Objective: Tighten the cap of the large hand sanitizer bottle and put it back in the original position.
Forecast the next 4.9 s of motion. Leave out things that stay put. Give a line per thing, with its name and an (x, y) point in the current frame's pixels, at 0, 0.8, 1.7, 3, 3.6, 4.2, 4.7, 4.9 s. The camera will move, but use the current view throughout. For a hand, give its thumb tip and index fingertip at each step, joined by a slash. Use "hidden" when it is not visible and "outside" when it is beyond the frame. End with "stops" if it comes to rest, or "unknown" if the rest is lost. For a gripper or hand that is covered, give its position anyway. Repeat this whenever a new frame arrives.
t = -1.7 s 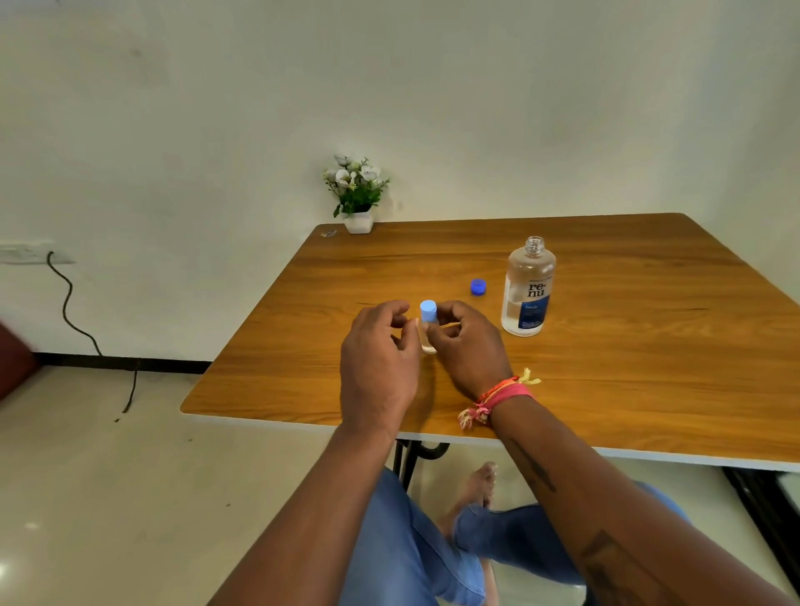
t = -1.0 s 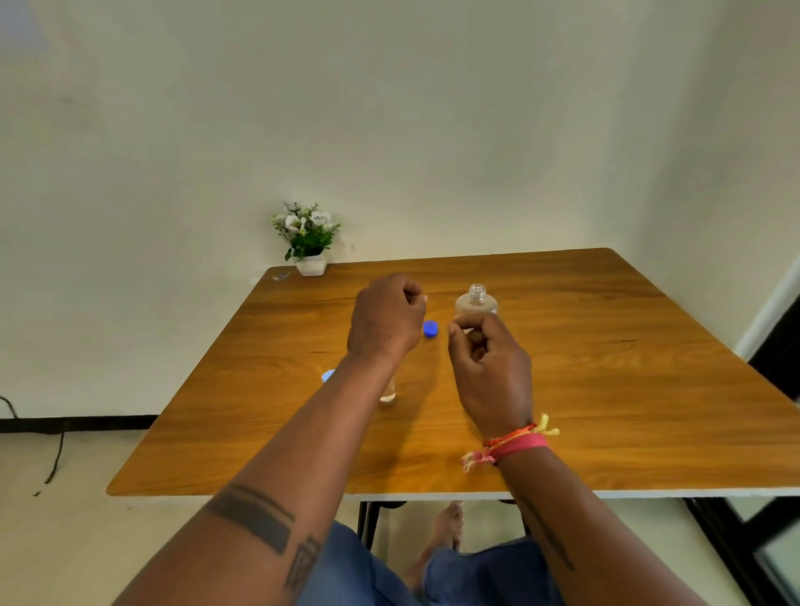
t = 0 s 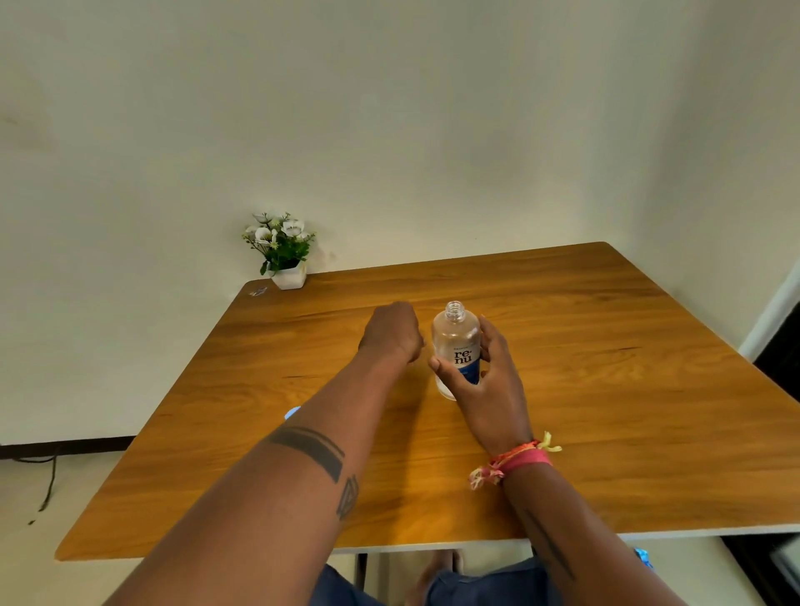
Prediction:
left hand: (420, 340)/(415, 333) (459, 279)/(449, 284) (486, 342)/(457, 304) (474, 340)/(451, 299) (475, 341)/(455, 303) stops
right hand: (435, 358)/(478, 315) (457, 302)/(459, 274) (457, 309)/(452, 291) (438, 307)/(461, 291) (440, 313)/(466, 297) (458, 300)/(446, 294) (443, 310)/(455, 295) (435, 315)/(456, 294)

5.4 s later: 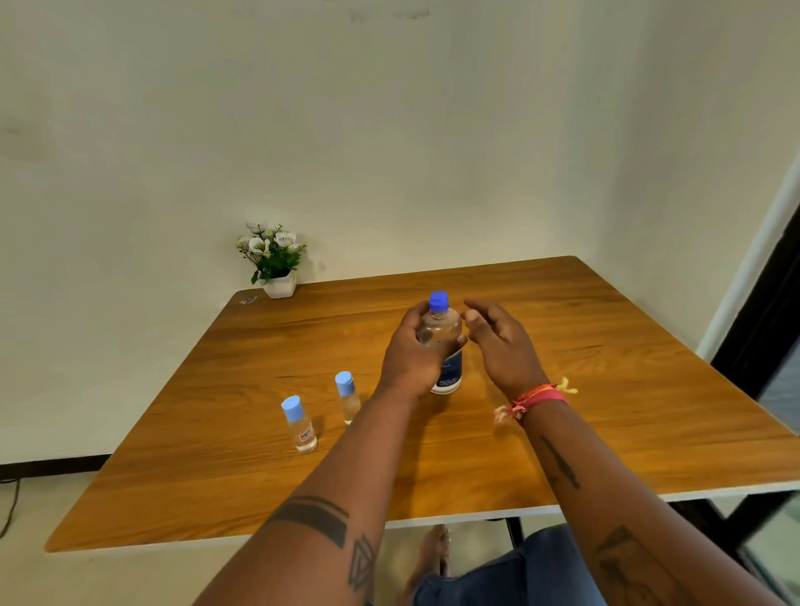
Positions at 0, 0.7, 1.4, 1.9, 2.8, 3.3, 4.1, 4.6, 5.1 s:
large clear bottle with blue label: (442, 350) (396, 293) (327, 272) (325, 268) stops
dark blue bottle cap: (439, 301) (390, 238) (318, 235) stops
small clear bottle with light blue cap: (348, 397) (348, 397) (348, 397) (348, 397) (348, 397) (348, 397) (363, 375) (475, 287) (544, 244)
small clear bottle with light blue cap: (299, 424) (299, 424) (299, 424) (299, 424) (299, 424) (299, 424) (339, 380) (432, 295) (514, 245)
left hand: (464, 330)/(438, 298) (409, 277)/(366, 231) (307, 260)/(296, 258) (305, 272)/(297, 271) (289, 300)/(286, 300) (259, 428)/(281, 385) (345, 404)/(336, 373) (443, 311)/(429, 288) (520, 255)/(509, 244)
right hand: (469, 314)/(466, 298) (385, 300)/(400, 269) (308, 269)/(329, 254) (309, 267)/(327, 253) (342, 305)/(343, 292) (358, 405)/(345, 357) (348, 395)/(351, 364) (465, 298)/(477, 274) (540, 247)/(546, 237)

